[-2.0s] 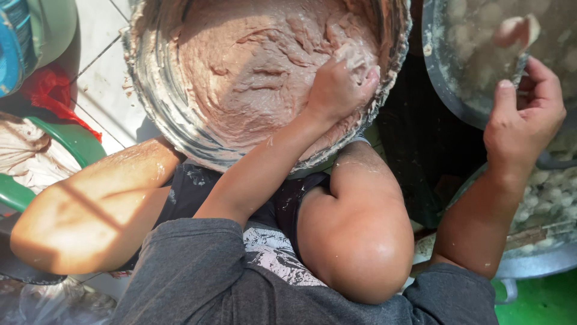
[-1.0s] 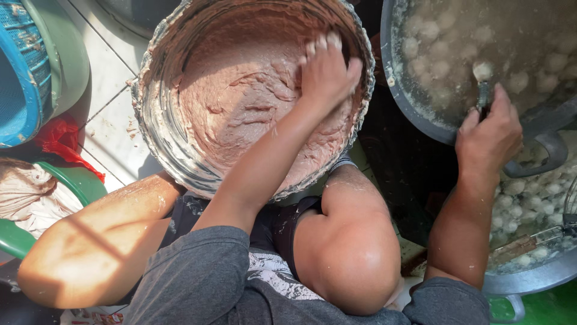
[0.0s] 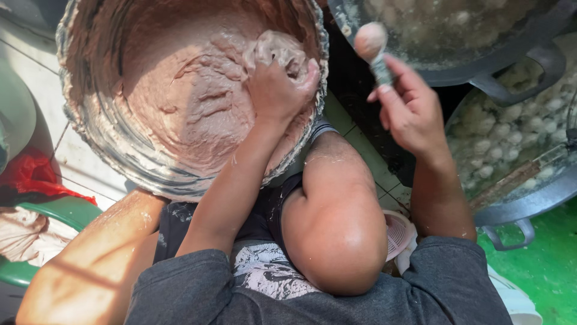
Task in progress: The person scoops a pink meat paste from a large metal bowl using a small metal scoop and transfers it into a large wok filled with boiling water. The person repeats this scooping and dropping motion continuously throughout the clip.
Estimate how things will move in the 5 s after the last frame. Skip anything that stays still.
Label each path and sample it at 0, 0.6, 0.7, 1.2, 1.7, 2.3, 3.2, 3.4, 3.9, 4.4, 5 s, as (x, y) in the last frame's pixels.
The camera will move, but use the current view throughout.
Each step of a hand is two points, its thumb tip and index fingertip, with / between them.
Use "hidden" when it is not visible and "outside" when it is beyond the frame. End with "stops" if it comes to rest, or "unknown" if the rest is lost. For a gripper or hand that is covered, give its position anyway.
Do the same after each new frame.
small metal scoop: (376, 54) (330, 87) (329, 92) (421, 41) (323, 98) outside (367, 46) (418, 18) (322, 87) outside (530, 82)
left hand: (311, 64)/(289, 69) (329, 80)/(318, 75) (328, 84)/(318, 80) (315, 75)/(303, 72) (322, 91)/(309, 78) (300, 70)/(282, 60) (309, 62)/(292, 60) (312, 64)/(300, 64) (323, 83)/(313, 69) (222, 128)/(165, 139) (265, 136)/(255, 124)
right hand: (384, 89)/(384, 59) (351, 113)/(344, 89) (347, 119)/(337, 98) (416, 79)/(420, 53) (344, 120)/(330, 100) (440, 21)/outside (381, 77)/(376, 56) (416, 47)/(417, 28) (340, 108)/(329, 96) (446, 15)/outside (497, 123)/(502, 118)

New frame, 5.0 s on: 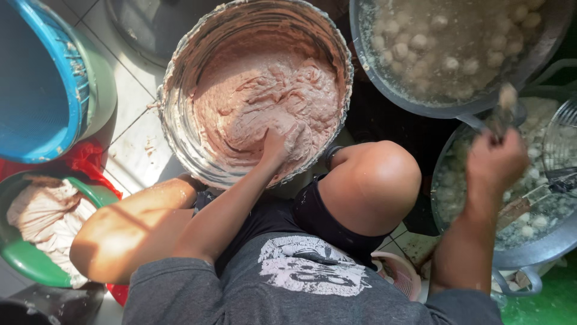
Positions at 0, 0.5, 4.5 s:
small metal scoop: (506, 108) (463, 214) (315, 100)
wire skimmer with wooden handle: (543, 192) (525, 196) hidden
left hand: (301, 122)/(291, 120) (285, 120)/(281, 133) (281, 138)/(245, 117)
right hand: (486, 140)/(490, 138) (456, 227)/(489, 220) (438, 72)/(448, 49)

